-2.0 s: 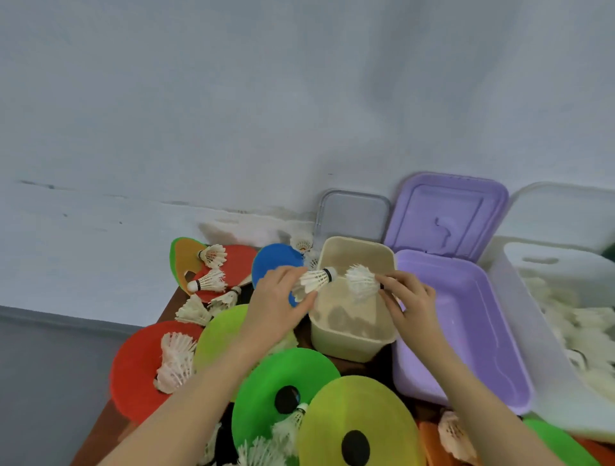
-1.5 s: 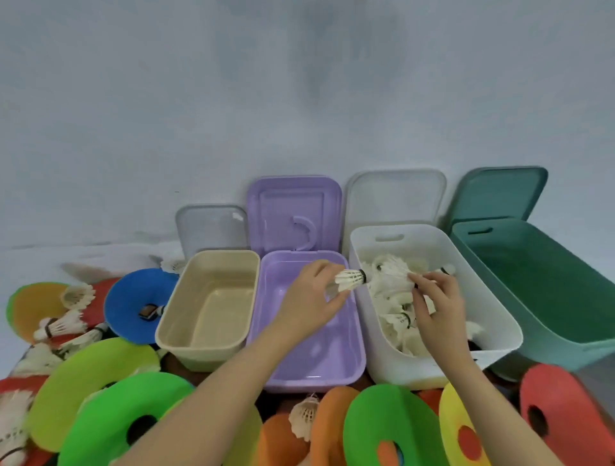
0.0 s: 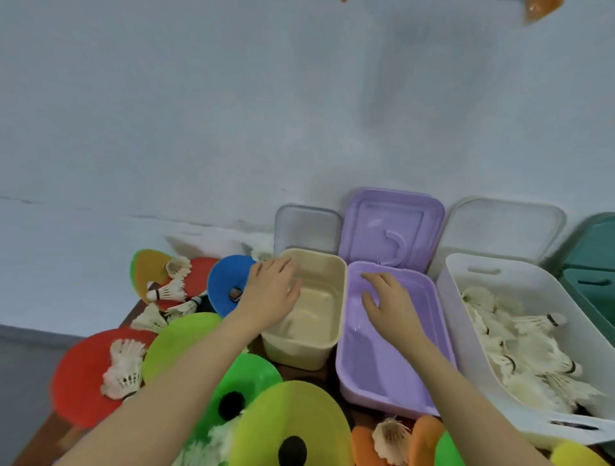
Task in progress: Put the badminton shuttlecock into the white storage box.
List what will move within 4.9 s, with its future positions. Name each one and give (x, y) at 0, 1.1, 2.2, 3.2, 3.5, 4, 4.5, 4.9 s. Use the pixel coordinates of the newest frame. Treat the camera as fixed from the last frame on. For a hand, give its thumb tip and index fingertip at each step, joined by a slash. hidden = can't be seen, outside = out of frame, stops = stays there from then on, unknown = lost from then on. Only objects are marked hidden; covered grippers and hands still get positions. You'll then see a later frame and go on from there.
white shuttlecock: (168, 291) (168, 289) (292, 260) (507, 278) hidden hidden hidden hidden
white shuttlecock: (183, 308) (175, 310) (332, 303) (534, 291) hidden hidden hidden hidden
left hand: (301, 280)/(298, 262) (166, 289)/(173, 274) (284, 270)/(288, 250) (498, 281)/(494, 262) (487, 276)/(485, 255) (439, 292)/(428, 272) (265, 309)/(265, 283) (152, 331)/(158, 312)
right hand: (365, 293)/(363, 275) (175, 299)/(179, 309) (343, 290)/(338, 286) (566, 278)/(556, 276) (535, 287)/(531, 275) (485, 301)/(479, 290) (327, 310)/(320, 302) (218, 324)/(220, 309)

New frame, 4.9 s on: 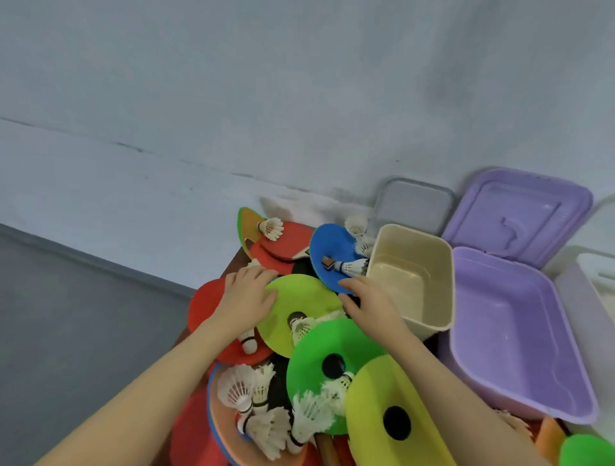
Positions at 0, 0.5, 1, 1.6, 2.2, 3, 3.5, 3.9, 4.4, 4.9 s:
white shuttlecock: (303, 329) (303, 329) (289, 312) (312, 263) (585, 309) outside hidden hidden hidden hidden
white shuttlecock: (332, 318) (332, 318) (317, 312) (343, 269) outside outside hidden hidden hidden hidden
left hand: (276, 286)/(278, 270) (294, 314)/(299, 301) (284, 292)/(286, 293) (306, 248)/(306, 247) (585, 287)/(576, 280) outside outside (520, 294)/(488, 274) (326, 258)/(324, 241) (251, 273)/(256, 256)
right hand: (340, 290)/(337, 276) (324, 304)/(324, 295) (325, 307)/(325, 293) (358, 271)/(354, 258) outside outside outside (568, 302)/(556, 289) (385, 260)/(380, 251) (262, 299)/(260, 284)

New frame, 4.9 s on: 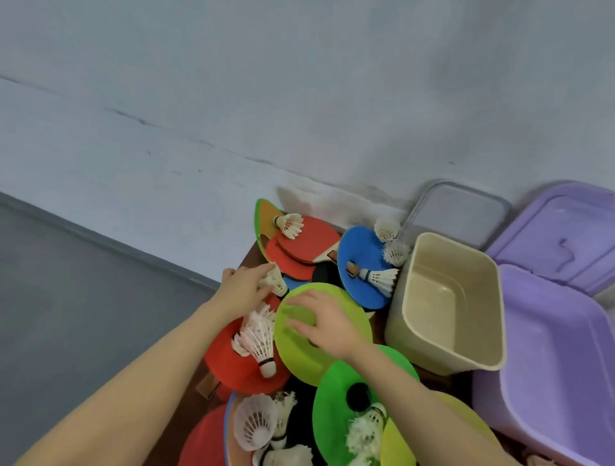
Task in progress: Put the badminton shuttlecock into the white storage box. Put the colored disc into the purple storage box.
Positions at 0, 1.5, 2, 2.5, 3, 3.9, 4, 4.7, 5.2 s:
white shuttlecock: (274, 281) (371, 334) (474, 318) outside hidden hidden hidden hidden hidden
bunch of white shuttlecocks: (257, 338) (401, 379) (495, 372) outside outside stops
left hand: (271, 282)/(276, 261) (368, 334)/(383, 315) (473, 328)/(494, 316) outside outside outside outside outside outside
right hand: (286, 318)/(283, 299) (426, 377)/(427, 380) (555, 390)/(547, 385) outside outside outside outside outside outside

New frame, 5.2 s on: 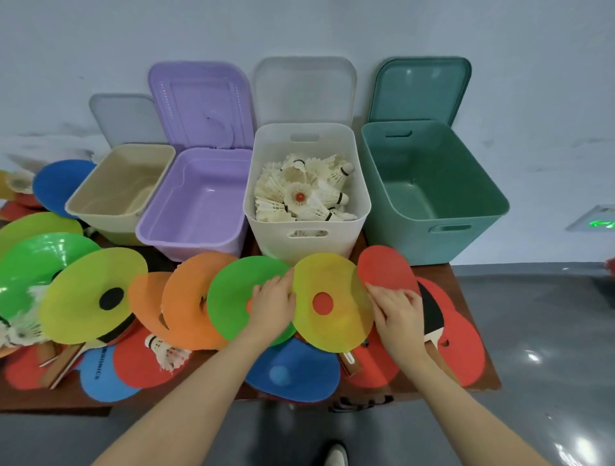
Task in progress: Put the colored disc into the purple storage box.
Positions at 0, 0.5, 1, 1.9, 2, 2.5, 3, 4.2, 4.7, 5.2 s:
red disc cone: (387, 274) (327, 306) (314, 302) (255, 296) (250, 295) (239, 296) (228, 304) (223, 300) (213, 297) (269, 345)
yellow disc cone: (330, 302) (310, 265) (314, 304) (260, 298) (255, 297) hidden hidden hidden hidden hidden
green disc cone: (245, 300) (245, 300) (245, 300) (208, 271) (206, 268) (201, 265) hidden hidden hidden hidden
orange disc cone: (195, 300) (195, 300) (195, 300) (185, 281) (183, 278) (195, 265) (205, 261) (217, 251) (202, 240) hidden
blue disc cone: (293, 371) (293, 371) (293, 371) (293, 371) (293, 371) (293, 371) (293, 371) (293, 371) (302, 361) (290, 380)
left hand: (292, 289)/(293, 262) (301, 288)/(286, 268) (275, 293)/(278, 261) (226, 290)/(196, 262) (226, 290)/(197, 263) (208, 290)/(179, 262) (202, 293)/(186, 257) (197, 281)/(191, 249) (177, 283)/(167, 251) (227, 323)/(218, 290)
right hand: (373, 296)/(366, 286) (333, 305)/(331, 290) (350, 303)/(353, 280) (295, 287)/(291, 282) (287, 289)/(286, 282) (280, 292)/(281, 269) (266, 298)/(272, 273) (307, 331)/(314, 315) (326, 367)/(344, 359) (340, 366)/(327, 372)

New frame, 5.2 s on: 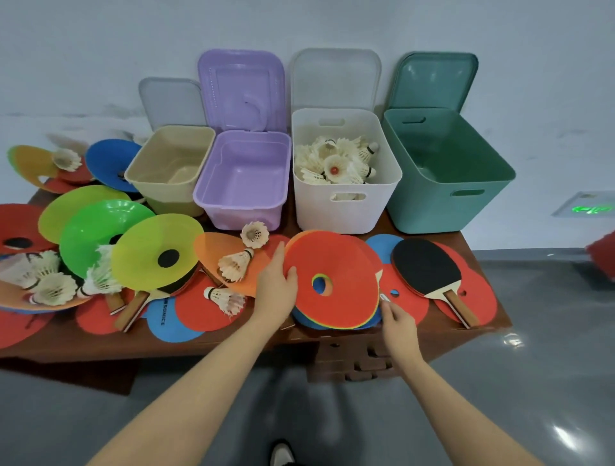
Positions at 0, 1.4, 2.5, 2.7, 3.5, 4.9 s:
red disc cone: (330, 280) (325, 293) (240, 166) (250, 180) stops
blue disc cone: (336, 322) (338, 361) (226, 188) (228, 188) (234, 189) hidden
white shuttlecock: (254, 234) (254, 234) (254, 234) (254, 234) (255, 227) (272, 179)
white shuttlecock: (235, 264) (235, 264) (235, 264) (235, 264) (274, 253) (317, 181)
left hand: (292, 263)/(281, 238) (292, 312)/(275, 274) (198, 158)/(199, 131) (214, 166)/(206, 144) (244, 223)/(250, 212) (271, 188)/(263, 169)
right hand: (384, 303)/(371, 310) (376, 312)/(380, 279) (255, 163)/(255, 138) (262, 177)/(269, 165) (259, 255)/(273, 237) (316, 184)/(323, 177)

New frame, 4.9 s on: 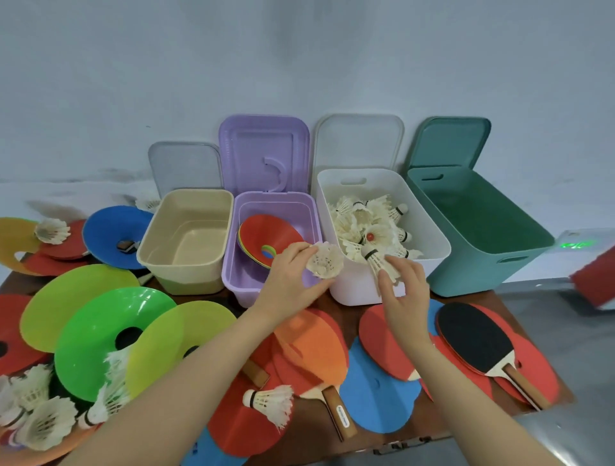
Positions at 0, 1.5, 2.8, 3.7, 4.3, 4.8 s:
white shuttlecock: (325, 260) (362, 247) (362, 247) hidden hidden hidden
white shuttlecock: (381, 264) (408, 238) stops
orange disc cone: (312, 348) (312, 348) (236, 341) (199, 332) (183, 354) (181, 334)
yellow-green disc cone: (180, 348) (180, 348) (157, 358) (163, 384) (195, 354) (197, 334)
left hand: (333, 277)/(315, 250) (356, 282)/(327, 260) (180, 338)/(174, 314) (157, 320)/(158, 293) (143, 348)/(134, 314) (79, 323)/(68, 303)
right hand: (384, 271)/(384, 258) (415, 263)/(408, 242) (283, 328)/(271, 312) (243, 306)/(239, 287) (232, 350)/(233, 328) (236, 325)/(232, 303)

